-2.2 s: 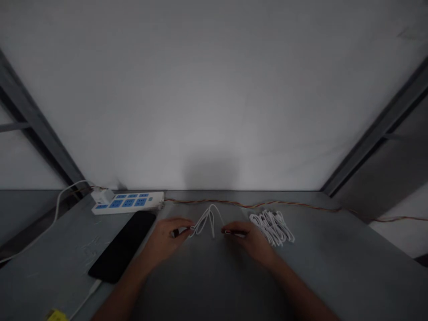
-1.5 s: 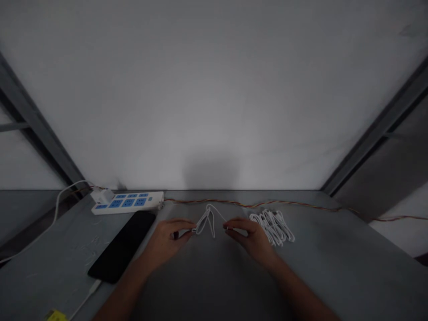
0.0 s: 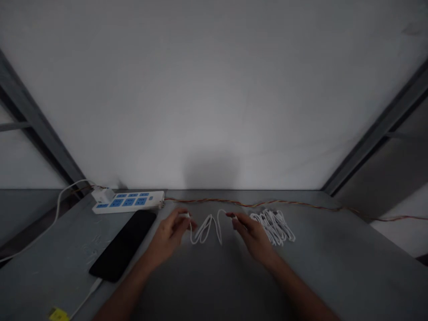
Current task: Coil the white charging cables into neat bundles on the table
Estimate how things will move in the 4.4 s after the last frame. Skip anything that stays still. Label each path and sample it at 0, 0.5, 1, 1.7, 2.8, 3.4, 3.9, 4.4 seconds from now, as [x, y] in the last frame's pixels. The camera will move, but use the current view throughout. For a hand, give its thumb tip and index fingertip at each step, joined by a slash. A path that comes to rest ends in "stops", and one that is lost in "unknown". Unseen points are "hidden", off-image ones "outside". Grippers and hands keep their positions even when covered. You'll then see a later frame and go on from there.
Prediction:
white charging cable: [208, 228] [207, 236] [209, 237] [209, 223] [207, 222] [205, 218] [205, 219] [202, 222]
left hand: [191, 219]/[192, 217] [195, 236]/[193, 229] unknown
right hand: [232, 218]/[225, 217] [220, 239]/[229, 226] [227, 231]/[233, 231] [248, 206]/[254, 206] [245, 206]/[244, 218] [243, 210]/[244, 213] [243, 212]/[250, 221] [245, 214]/[248, 217]

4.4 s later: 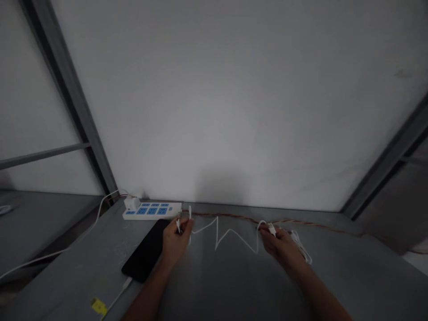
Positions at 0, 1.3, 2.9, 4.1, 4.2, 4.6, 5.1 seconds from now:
white charging cable: [219, 234] [217, 231] [223, 237] [220, 253] [219, 250] [219, 249] [229, 255]
left hand: [192, 220]/[191, 226] [183, 215]/[183, 214] [188, 214]/[192, 218] [215, 236]/[216, 244] [216, 234]/[216, 243] [227, 248]/[224, 252] [227, 241]/[230, 249]
right hand: [259, 229]/[262, 233] [268, 221]/[267, 229] [263, 220]/[260, 234] [244, 261]/[242, 264] [239, 252]/[239, 257] [236, 244]/[244, 256] [229, 249]/[224, 245]

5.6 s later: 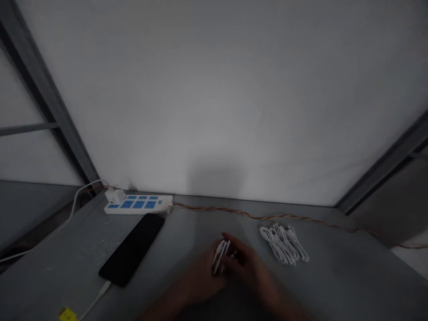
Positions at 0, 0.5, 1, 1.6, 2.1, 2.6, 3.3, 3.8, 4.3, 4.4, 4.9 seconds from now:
white charging cable: [221, 256] [223, 275] [224, 269] [233, 259] [224, 269] [225, 290] [216, 238] [216, 236] [221, 239] stops
left hand: [228, 276]/[237, 246] [240, 299]/[248, 294] [231, 290]/[236, 296] [231, 255]/[234, 255] [225, 262]/[227, 263] [236, 276]/[232, 295] [220, 239]/[216, 254] [219, 238]/[226, 247] [223, 242]/[229, 248] [223, 243]/[227, 253] [222, 245]/[229, 245]
right hand: [221, 255]/[219, 232] [226, 255]/[219, 249] [218, 260]/[222, 266] [232, 241]/[233, 256] [225, 252]/[225, 257] [228, 260]/[233, 274] [253, 218]/[252, 220] [219, 234]/[215, 237] [218, 248]/[214, 243] [217, 249]/[216, 240] [222, 251]/[219, 259]

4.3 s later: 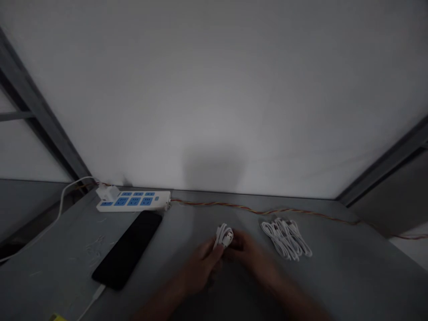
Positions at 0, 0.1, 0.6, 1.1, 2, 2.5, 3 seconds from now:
white charging cable: [223, 238] [222, 238] [222, 240] [221, 241] [225, 242] [232, 244] [218, 251]
left hand: [225, 242]/[230, 246] [225, 242]/[229, 252] [223, 244]/[230, 243] [219, 248]/[221, 249] [223, 257]/[228, 237] [220, 254]/[227, 232] [221, 242]/[217, 230]
right hand: [219, 248]/[215, 242] [218, 249]/[216, 238] [223, 250]/[220, 258] [220, 250]/[215, 257] [221, 251]/[221, 260] [230, 244]/[229, 251] [221, 251]/[218, 265]

